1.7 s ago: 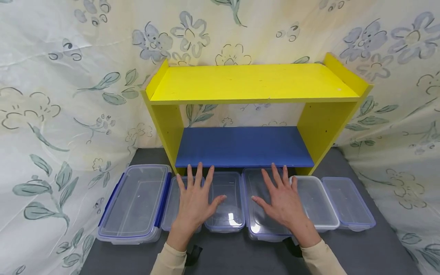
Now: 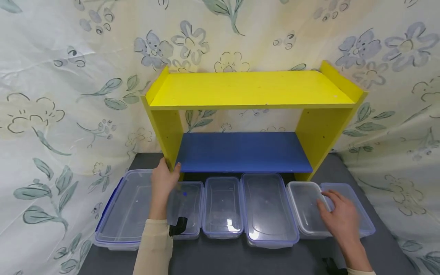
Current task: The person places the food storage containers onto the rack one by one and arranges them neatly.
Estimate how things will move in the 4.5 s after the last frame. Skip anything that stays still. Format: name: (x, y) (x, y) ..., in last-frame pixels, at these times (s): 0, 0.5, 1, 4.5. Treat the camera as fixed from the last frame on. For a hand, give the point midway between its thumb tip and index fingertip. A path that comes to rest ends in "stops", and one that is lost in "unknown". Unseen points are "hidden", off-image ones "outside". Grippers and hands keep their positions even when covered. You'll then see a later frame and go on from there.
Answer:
small clear container with blue-rimmed lid: (349, 205) (349, 205) (344, 209) (329, 194)
right hand: (324, 198) (356, 210) (370, 219) (364, 208)

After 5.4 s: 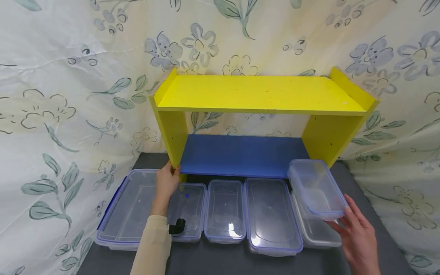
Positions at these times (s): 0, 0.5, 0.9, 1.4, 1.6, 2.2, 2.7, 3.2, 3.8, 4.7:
small clear container with blue-rimmed lid: (317, 189) (313, 183) (310, 175) (306, 167) (305, 164) (304, 163) (302, 158) (300, 154) (299, 151) (299, 150)
right hand: (348, 202) (334, 197) (330, 187) (327, 179) (327, 177) (304, 184) (302, 179) (302, 174) (301, 169) (322, 179)

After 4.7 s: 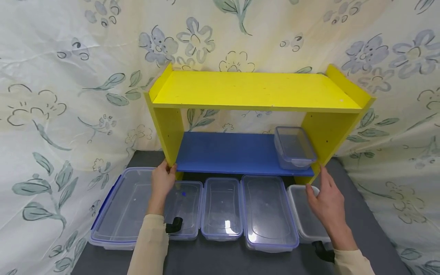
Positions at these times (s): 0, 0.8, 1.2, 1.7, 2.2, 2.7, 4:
clear container with white-rimmed lid: (309, 214) (309, 214) (309, 214) (309, 214) (312, 214) (314, 214) (319, 214)
right hand: (318, 176) (319, 196) (323, 206) (330, 212) unknown

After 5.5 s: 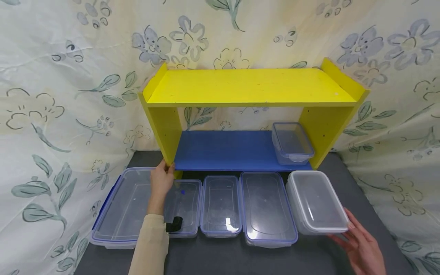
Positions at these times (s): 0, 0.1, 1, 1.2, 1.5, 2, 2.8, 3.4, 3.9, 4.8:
clear container with white-rimmed lid: (316, 202) (315, 202) (294, 197) (289, 195) (283, 191) (279, 189) (268, 179) (264, 171) (262, 165) (260, 158)
right hand: (348, 216) (347, 216) (324, 207) (319, 206) (314, 204) (310, 201) (296, 189) (291, 182) (287, 175) (280, 168)

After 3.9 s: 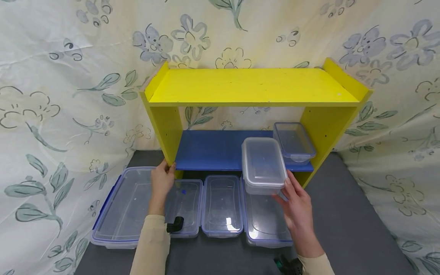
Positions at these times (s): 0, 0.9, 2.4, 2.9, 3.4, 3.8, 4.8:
clear container with white-rimmed lid: (264, 165) (262, 158) (262, 154) (261, 151) (260, 145) (260, 142) (259, 141)
right hand: (289, 175) (282, 168) (261, 174) (260, 170) (259, 164) (258, 159) (275, 167)

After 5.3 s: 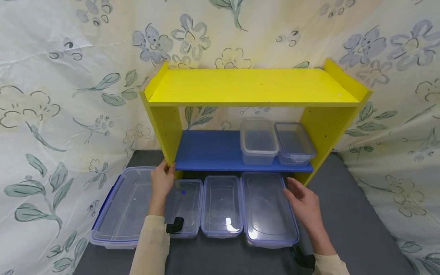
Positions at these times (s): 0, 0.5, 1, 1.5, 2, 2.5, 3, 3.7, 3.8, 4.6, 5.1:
right hand: (289, 183) (291, 199) (290, 206) (291, 211) (293, 214) (294, 214) (296, 217) (298, 218) (298, 218) (301, 220) (302, 223)

